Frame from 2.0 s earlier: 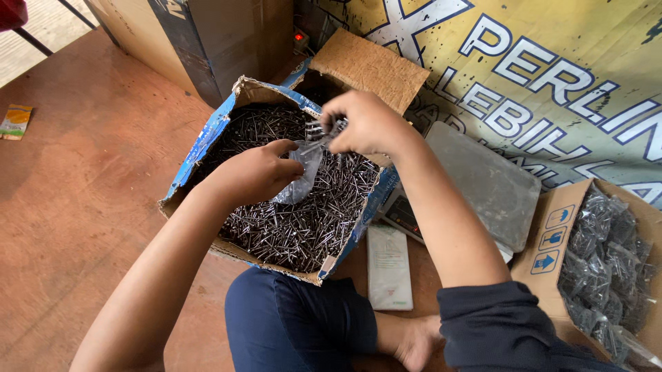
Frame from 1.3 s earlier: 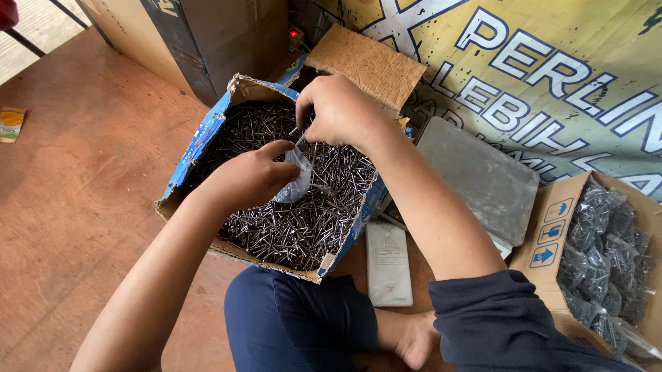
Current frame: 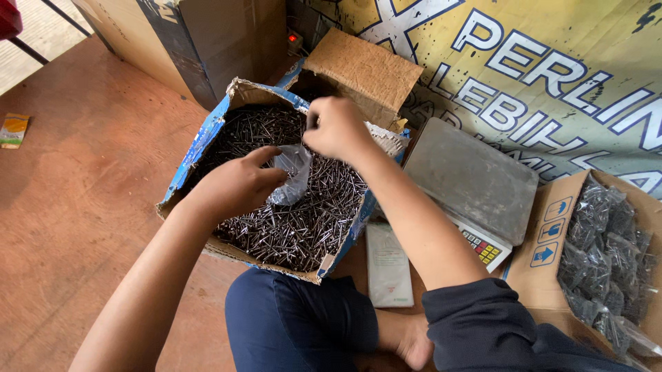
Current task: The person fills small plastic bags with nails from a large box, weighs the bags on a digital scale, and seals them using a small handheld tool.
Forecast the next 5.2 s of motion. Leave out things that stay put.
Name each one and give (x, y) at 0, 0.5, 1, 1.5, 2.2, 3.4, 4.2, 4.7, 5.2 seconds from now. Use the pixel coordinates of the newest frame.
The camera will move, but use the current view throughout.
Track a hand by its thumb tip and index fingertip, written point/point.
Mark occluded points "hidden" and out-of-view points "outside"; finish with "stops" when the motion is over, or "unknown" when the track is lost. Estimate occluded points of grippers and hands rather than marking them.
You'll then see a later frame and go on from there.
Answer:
small clear plastic bag of nails: (293, 176) (276, 161) (278, 164) (282, 168) (280, 168) (278, 170) (272, 177) (271, 178) (276, 176)
handful of nails: hidden hidden hidden (305, 189) (327, 155) (280, 132) (259, 150) (269, 157) (279, 157)
left hand: (277, 184)/(288, 182) (268, 163)/(272, 159) (270, 168)/(271, 165) (271, 178)/(277, 172) (271, 177)/(274, 174) (269, 177)/(273, 172) (256, 182)/(260, 177) (252, 183)/(262, 179) (257, 186)/(264, 184)
right hand: (309, 137)/(307, 134) (312, 227)/(303, 190) (320, 211)/(301, 194) (318, 198)/(306, 195) (338, 163)/(322, 158) (295, 129)/(275, 125) (265, 146)/(253, 135) (276, 156)/(265, 148) (299, 141)/(305, 154)

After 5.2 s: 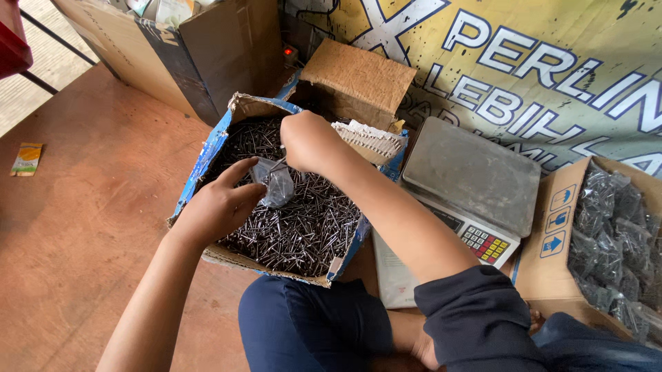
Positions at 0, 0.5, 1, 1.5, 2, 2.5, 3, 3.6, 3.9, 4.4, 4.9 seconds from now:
small clear plastic bag of nails: (275, 184) (275, 189) (274, 184) (275, 183) (276, 165) (349, 184) (481, 173) stops
left hand: (257, 195)/(264, 193) (259, 193)/(267, 188) (256, 189)/(264, 184) (258, 190)/(264, 185) (248, 153)/(246, 155) (342, 166)/(336, 163) (475, 152)/(480, 146) (448, 222)/(462, 214) (417, 293)/(430, 269) (412, 283)/(417, 260) (419, 274)/(428, 252)
right hand: (295, 149)/(302, 160) (264, 163)/(256, 162) (288, 155)/(264, 160) (266, 153)/(257, 149) (309, 146)/(298, 147) (404, 154)/(386, 156) (533, 159)/(520, 161) (472, 237)/(471, 232) (447, 295)/(440, 284) (428, 292)/(425, 284) (449, 271)/(449, 262)

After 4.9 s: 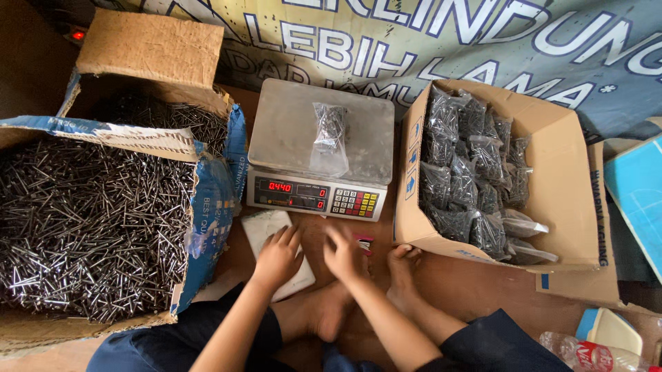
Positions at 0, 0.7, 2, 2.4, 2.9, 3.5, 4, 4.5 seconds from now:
small clear plastic bag of nails: (330, 134) (291, 163) (88, 241) (92, 244) (92, 244) (93, 244) (115, 246) (197, 259)
handful of nails: hidden hidden hidden (156, 208) (7, 231) hidden hidden hidden
left hand: (301, 254)/(302, 230) (274, 138)/(261, 140) (63, 263)/(71, 256) (61, 269)/(69, 262) (59, 266)/(67, 260) (56, 271)/(63, 268) (68, 263)/(78, 260) (112, 276)/(116, 263)
right hand: (328, 241)/(325, 232) (318, 133)/(309, 135) (179, 240)/(176, 234) (170, 205)/(156, 210) (37, 222)/(14, 232) (9, 228)/outside (125, 224)/(121, 232) (212, 233)/(193, 237)

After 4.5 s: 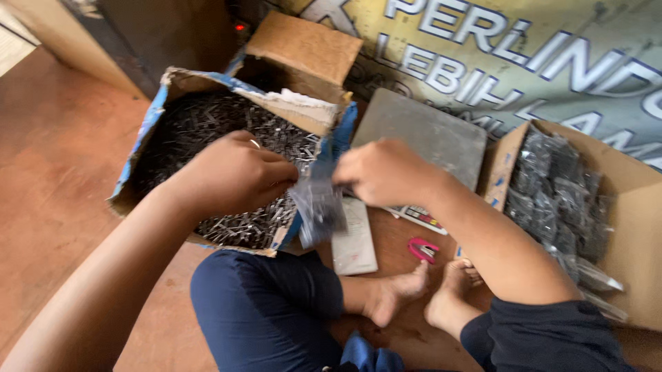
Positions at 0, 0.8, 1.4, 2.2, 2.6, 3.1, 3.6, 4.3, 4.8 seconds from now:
small clear plastic bag of nails: (319, 207) (423, 150) (420, 154) (424, 149) (420, 212) (412, 245) (410, 246) (404, 244) (401, 244)
left hand: (289, 189)/(290, 182) (402, 174)/(412, 168) (374, 273)/(379, 250) (402, 177)/(411, 174) (426, 187)/(420, 187) (404, 237)/(403, 239) (403, 244)/(400, 244) (407, 243)/(414, 234) (405, 234)/(405, 227)
right hand: (356, 182)/(338, 183) (432, 184)/(432, 185) (385, 273)/(384, 273) (437, 182)/(437, 185) (468, 191)/(458, 195) (444, 251)/(439, 248) (432, 252)/(436, 237) (414, 236)/(417, 231) (420, 243)/(421, 241)

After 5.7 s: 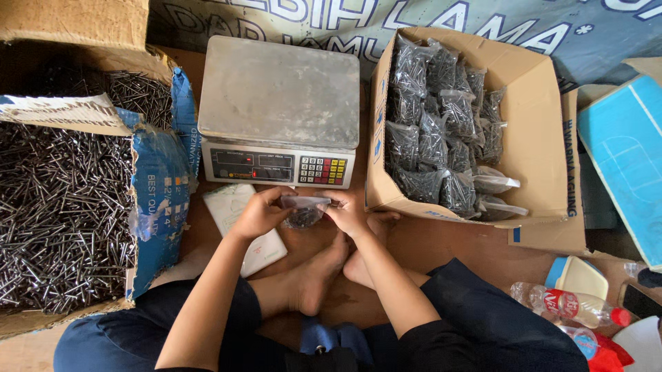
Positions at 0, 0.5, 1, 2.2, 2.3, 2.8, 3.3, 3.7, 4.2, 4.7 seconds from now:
small pink stapler: (329, 212) (329, 212) (329, 212) (329, 212) (329, 212) (331, 209) (332, 207) (333, 205) (346, 200) (324, 196)
left hand: (292, 213)/(295, 199) (280, 212)/(290, 211) (285, 206)/(289, 206) (286, 215)/(285, 218) (286, 218)/(288, 220) (288, 215)/(290, 207) (304, 217)/(305, 197) (301, 209)/(302, 205) stops
right hand: (317, 204)/(318, 191) (328, 208)/(320, 207) (320, 206)/(319, 207) (318, 214)/(318, 217) (318, 218)/(317, 217) (320, 216)/(318, 208) (321, 210)/(320, 207) (330, 214)/(334, 197) (344, 203)/(352, 192) (322, 197)/(334, 187)

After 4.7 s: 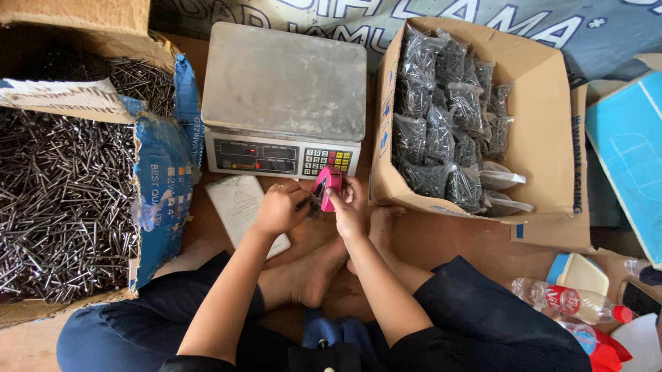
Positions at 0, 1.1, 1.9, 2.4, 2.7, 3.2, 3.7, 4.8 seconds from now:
small pink stapler: (329, 188) (327, 196) (329, 197) (324, 197) (325, 197) (327, 199) (314, 205) (316, 197)
left hand: (310, 203)/(309, 197) (296, 199)/(296, 197) (315, 220)/(316, 196) (302, 204)/(303, 196) (305, 204)/(303, 198) (306, 204)/(304, 199) (303, 205)/(301, 196) (308, 212)/(306, 193)
right hand: (327, 189)/(339, 179) (321, 209)/(333, 182) (322, 213)/(333, 186) (322, 211)/(331, 180) (324, 207)/(333, 179) (327, 209)/(337, 179) (313, 213)/(321, 181) (312, 210)/(319, 184)

